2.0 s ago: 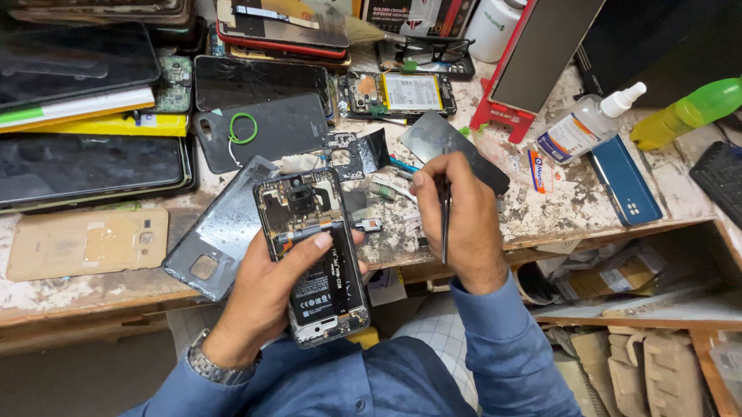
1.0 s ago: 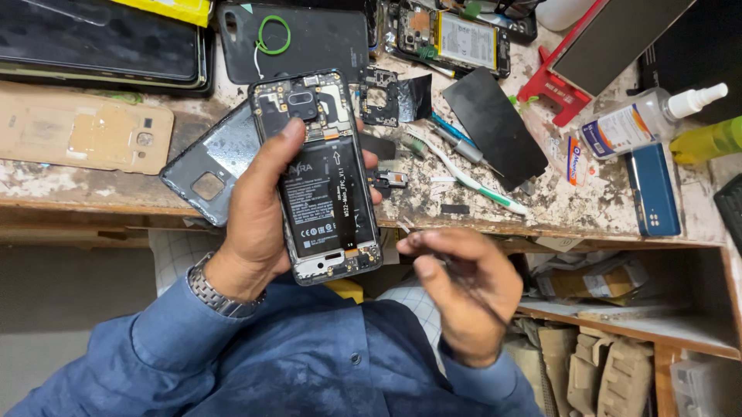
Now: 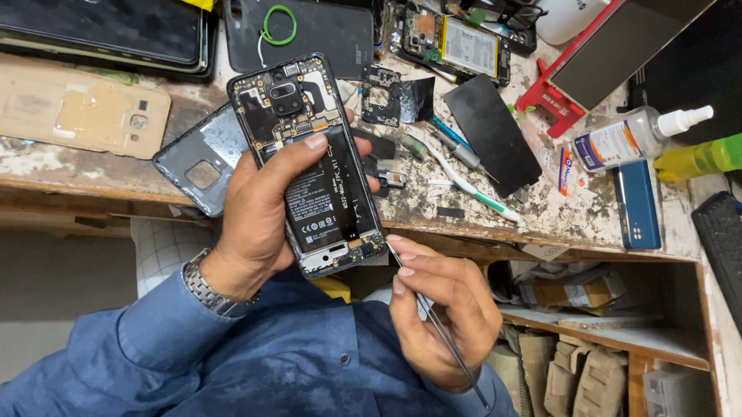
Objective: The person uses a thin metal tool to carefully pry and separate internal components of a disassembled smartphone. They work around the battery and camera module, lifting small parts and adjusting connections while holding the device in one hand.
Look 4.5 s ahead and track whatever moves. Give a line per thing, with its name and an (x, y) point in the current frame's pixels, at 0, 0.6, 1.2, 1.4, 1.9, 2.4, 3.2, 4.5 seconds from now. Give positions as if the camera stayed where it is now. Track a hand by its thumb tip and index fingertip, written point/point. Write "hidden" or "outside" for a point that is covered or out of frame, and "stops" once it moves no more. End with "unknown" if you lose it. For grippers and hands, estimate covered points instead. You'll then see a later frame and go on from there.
opened smartphone with exposed battery: (307, 166) (309, 170) (303, 166) (303, 165) (306, 168) (308, 172) (303, 166) (327, 173)
thin metal tweezers: (436, 321) (414, 314) (410, 313) (416, 315) (415, 307) (399, 284) (414, 294) (428, 316)
left hand: (314, 139)/(342, 123) (316, 145)/(346, 131) (310, 142)/(338, 123) (308, 140)/(337, 121) (311, 143)/(341, 131) (321, 146)/(350, 142) (311, 141)/(343, 125) (338, 149)/(363, 146)
right hand: (400, 277)/(407, 269) (384, 261)/(394, 259) (382, 259)/(392, 259) (390, 270)/(397, 270) (389, 263)/(397, 259) (378, 239)/(385, 230) (388, 257)/(396, 249) (383, 300)/(383, 294)

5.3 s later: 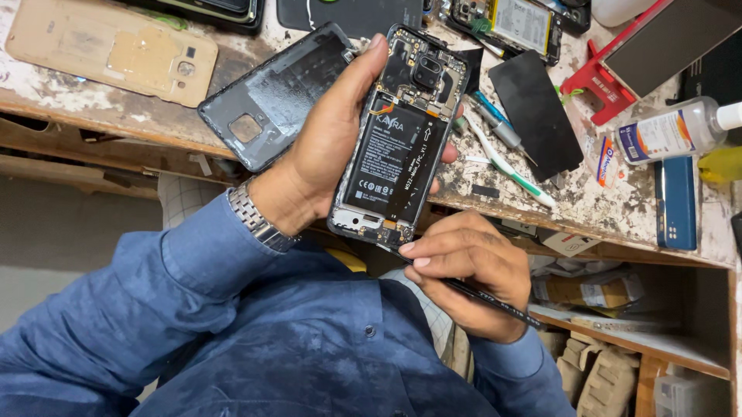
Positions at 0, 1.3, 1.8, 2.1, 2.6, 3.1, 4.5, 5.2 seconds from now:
opened smartphone with exposed battery: (398, 139) (405, 126) (401, 120) (406, 121) (404, 121) (401, 126) (402, 130) (402, 117)
thin metal tweezers: (464, 288) (443, 279) (456, 275) (447, 278) (436, 274) (438, 279) (423, 270) (422, 263)
left hand: (377, 34)/(465, 88) (371, 29)/(451, 81) (364, 23)/(446, 77) (369, 23)/(444, 72) (362, 26)/(447, 75) (361, 26)/(442, 68) (374, 35)/(447, 86) (360, 23)/(434, 78)
right hand: (405, 268)/(425, 262) (393, 259)/(408, 257) (409, 251)/(427, 251) (397, 255)/(416, 255) (384, 250)/(403, 250) (389, 256)/(410, 254) (375, 253)/(398, 251) (376, 233)/(392, 238)

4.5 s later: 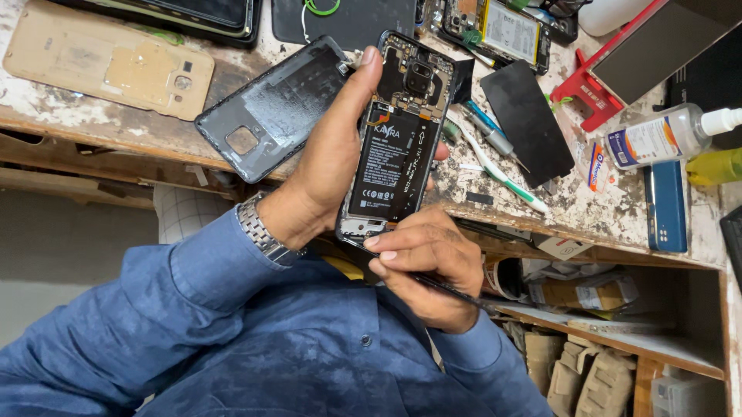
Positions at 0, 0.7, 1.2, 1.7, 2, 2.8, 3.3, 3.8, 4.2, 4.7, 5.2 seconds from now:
opened smartphone with exposed battery: (395, 141) (396, 130) (407, 56) (404, 49) (403, 44) (396, 38) (393, 38) (405, 46) (406, 51) (383, 50) (386, 48)
thin metal tweezers: (420, 278) (418, 272) (417, 237) (441, 231) (448, 240) (498, 208) (442, 228) (447, 237) (466, 241) (506, 193) (448, 226)
left hand: (366, 51)/(438, 98) (352, 40)/(425, 90) outside/(445, 17) outside/(439, 8) outside/(443, 23) outside/(428, 12) (308, 7)/(423, 26) (341, 82)/(419, 24) (351, 100)/(422, 33) (300, 8)/(407, 14) (311, 17)/(415, 25)
right hand: (372, 263)/(394, 261) (372, 243)/(388, 248) (400, 189)/(409, 205) (417, 180)/(437, 197) (420, 195)/(445, 212) (477, 163)/(498, 178) (422, 176)/(439, 197) (423, 182)/(443, 199) (431, 191)/(458, 205) (489, 145)/(507, 160) (414, 178)/(443, 200)

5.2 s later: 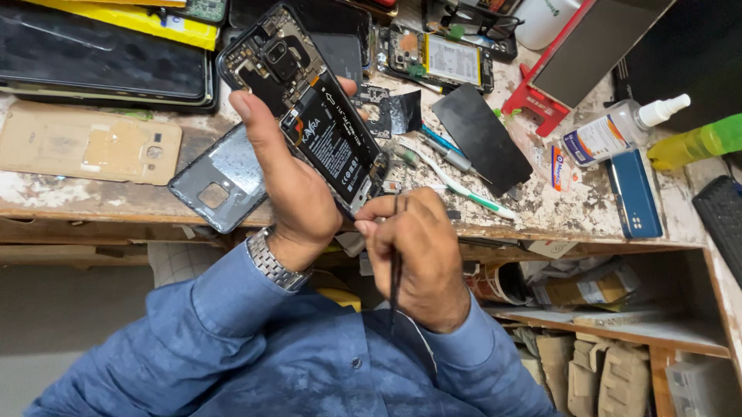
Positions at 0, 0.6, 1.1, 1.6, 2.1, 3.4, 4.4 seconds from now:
opened smartphone with exposed battery: (307, 110) (319, 120) (331, 145) (306, 131) (295, 133) (291, 124) (298, 173)
thin metal tweezers: (397, 261) (468, 230) (468, 198) (377, 281) (402, 266) (386, 264) (460, 263)
left hand: (230, 99)/(331, 85) (250, 105)/(342, 95) (235, 91)/(346, 95) (223, 123)/(323, 101) (218, 123)/(304, 96) (211, 147)/(296, 89) (213, 121)/(321, 127)
right hand: (359, 220)/(385, 238) (442, 185)/(459, 204) (461, 155)/(475, 166) (350, 225)/(369, 252) (379, 213)/(392, 234) (358, 211)/(376, 223) (425, 207)/(430, 198)

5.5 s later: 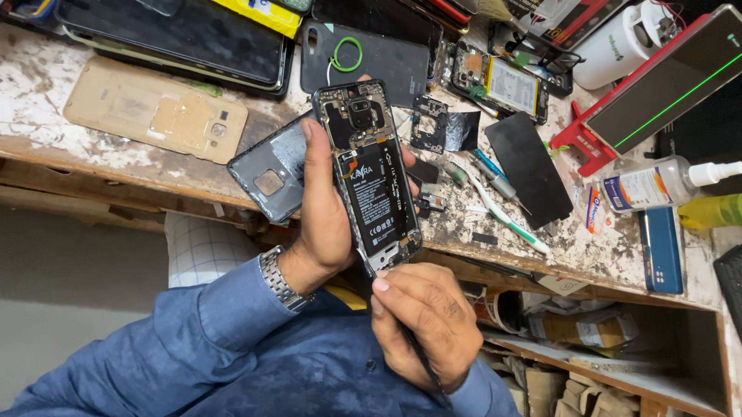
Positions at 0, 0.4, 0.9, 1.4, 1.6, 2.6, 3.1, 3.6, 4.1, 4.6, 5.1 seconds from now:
opened smartphone with exposed battery: (368, 177) (366, 174) (366, 174) (369, 179) (371, 181) (379, 183) (381, 183) (381, 183) (381, 187) (387, 196) (396, 159)
thin metal tweezers: (415, 342) (400, 329) (400, 319) (404, 328) (395, 295) (402, 321) (399, 291) (402, 276) (394, 284) (439, 240) (426, 218)
left hand: (301, 124)/(395, 144) (300, 125)/(396, 145) (302, 130)/(396, 148) (302, 124)/(369, 86) (306, 125)/(378, 87) (309, 119)/(385, 87) (315, 124)/(392, 98) (321, 129)/(394, 98) (312, 118)/(402, 93) (330, 122)/(410, 99) (351, 143)/(390, 97)
right hand: (374, 292)/(383, 285) (370, 285)/(373, 270) (372, 283)/(375, 268) (369, 286)/(373, 273) (366, 264)/(370, 252) (362, 267)/(365, 257) (364, 246)/(369, 231) (374, 239)/(375, 220) (360, 240)/(361, 226) (406, 212)/(424, 195) (382, 191)/(402, 183)

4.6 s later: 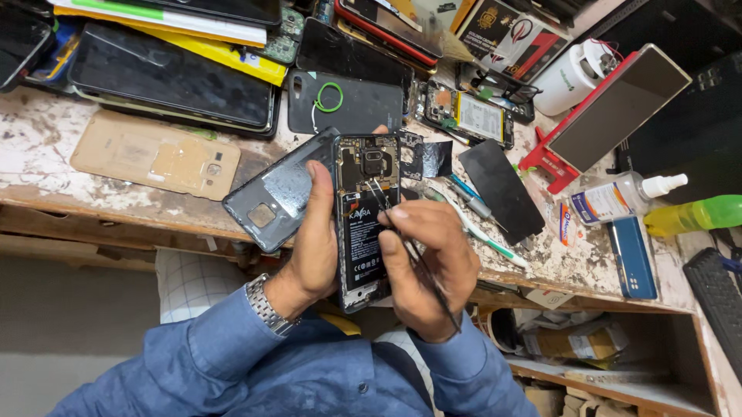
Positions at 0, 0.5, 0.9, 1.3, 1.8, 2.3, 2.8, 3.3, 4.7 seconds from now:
opened smartphone with exposed battery: (368, 220) (373, 186) (364, 176) (370, 212) (369, 214) (373, 223) (377, 241) (375, 240) (374, 252)
thin metal tweezers: (415, 255) (401, 236) (380, 252) (491, 273) (533, 232) (437, 276) (453, 252) (446, 254) (414, 310)
left hand: (312, 158)/(382, 133) (331, 174)/(365, 132) (332, 189)/(349, 127) (312, 168)/(371, 148) (311, 157)/(399, 182) (327, 155)/(394, 142) (377, 161)/(436, 173) (382, 165)/(436, 181) (379, 169)/(431, 189)
right hand: (385, 232)/(398, 216) (361, 215)/(377, 206) (364, 216)/(372, 222) (464, 234)/(484, 239) (497, 201)/(523, 197) (408, 262)/(418, 235) (405, 238)/(408, 227) (403, 243)/(406, 233) (374, 275)/(379, 269)

